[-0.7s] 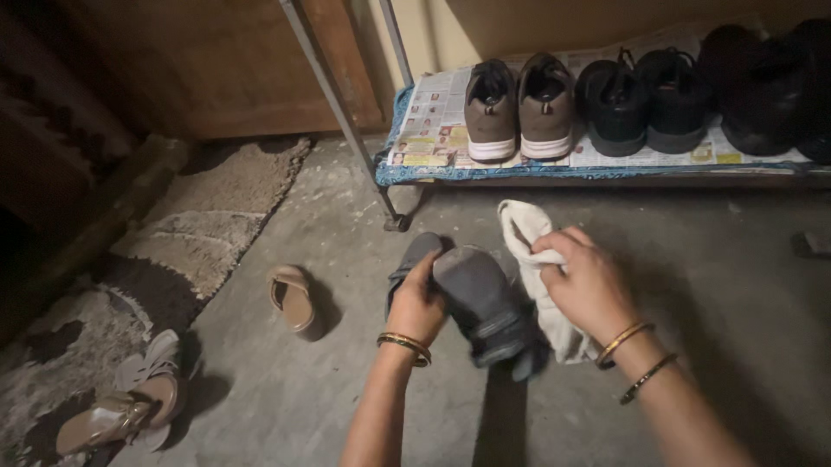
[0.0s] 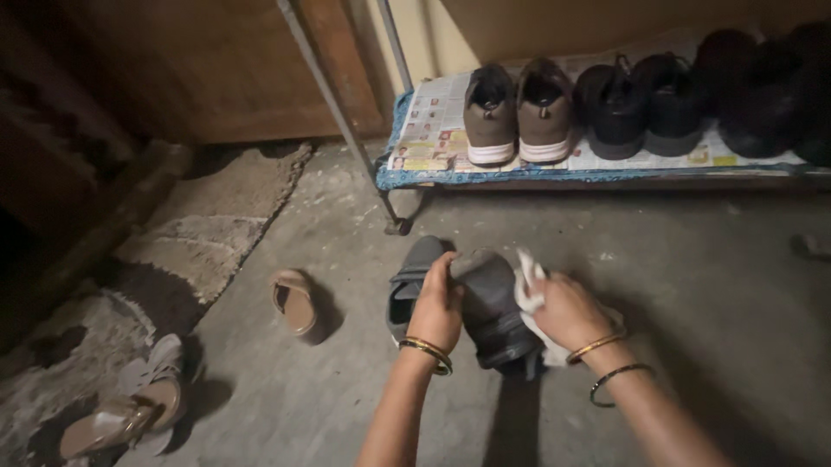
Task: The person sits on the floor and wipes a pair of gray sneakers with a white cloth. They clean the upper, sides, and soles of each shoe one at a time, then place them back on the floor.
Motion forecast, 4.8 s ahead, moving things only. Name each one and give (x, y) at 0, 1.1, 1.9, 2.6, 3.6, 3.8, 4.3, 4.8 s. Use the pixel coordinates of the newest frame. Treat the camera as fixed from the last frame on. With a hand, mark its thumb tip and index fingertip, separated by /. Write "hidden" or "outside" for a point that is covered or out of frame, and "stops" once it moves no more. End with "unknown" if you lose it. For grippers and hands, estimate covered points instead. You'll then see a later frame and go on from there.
gray velcro sneaker: (496, 311) (493, 309) (500, 322) (504, 325) (491, 316) (498, 318) (500, 309) (499, 347)
white cloth: (541, 311) (524, 282) (508, 276) (487, 265) (540, 292) (537, 266) (572, 303) (565, 291)
left hand: (457, 290)/(452, 255) (458, 289)/(452, 253) (478, 295)/(465, 259) (470, 295)/(460, 259) (452, 296)/(442, 263) (465, 291)/(457, 258) (510, 378)/(500, 334) (454, 342)/(451, 335)
right hand: (533, 305)/(525, 296) (522, 305)/(517, 279) (522, 310)/(503, 299) (519, 291)/(500, 281) (544, 321)/(528, 293) (527, 292)/(508, 252) (543, 315)/(534, 299) (554, 277)/(562, 244)

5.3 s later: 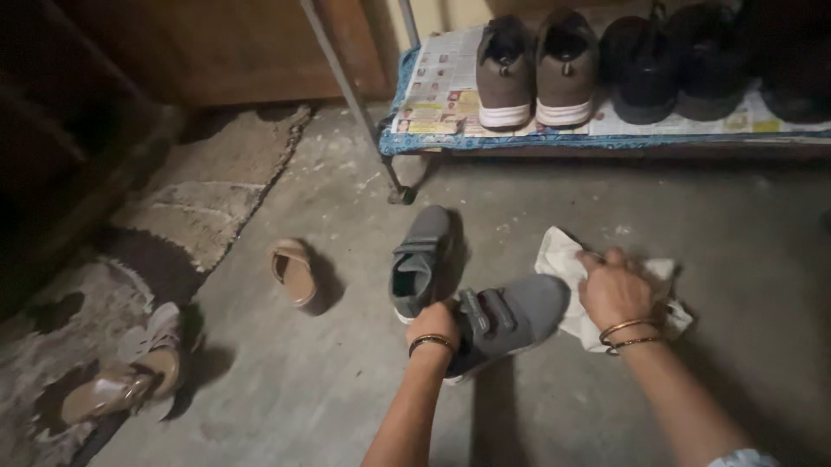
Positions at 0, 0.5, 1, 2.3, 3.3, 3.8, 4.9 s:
gray velcro sneaker: (503, 322) (498, 315) (469, 297) (483, 340) (503, 322) (511, 341) (521, 345)
gray velcro sneaker: (419, 258) (419, 258) (421, 261) (436, 281) (468, 273) (476, 284) (492, 286)
white cloth: (593, 288) (591, 297) (603, 293) (595, 305) (602, 278) (599, 295) (626, 291)
left hand: (447, 316)/(454, 307) (443, 309)/(448, 304) (424, 316)/(425, 296) (446, 371)/(432, 348) (445, 310)/(449, 298) (464, 317)/(472, 309) (466, 324)/(479, 303)
right hand: (576, 281)/(573, 253) (590, 276)/(579, 258) (594, 263)/(589, 232) (600, 288)/(582, 261) (554, 255)/(566, 224) (529, 296)/(523, 269) (570, 277)/(546, 252)

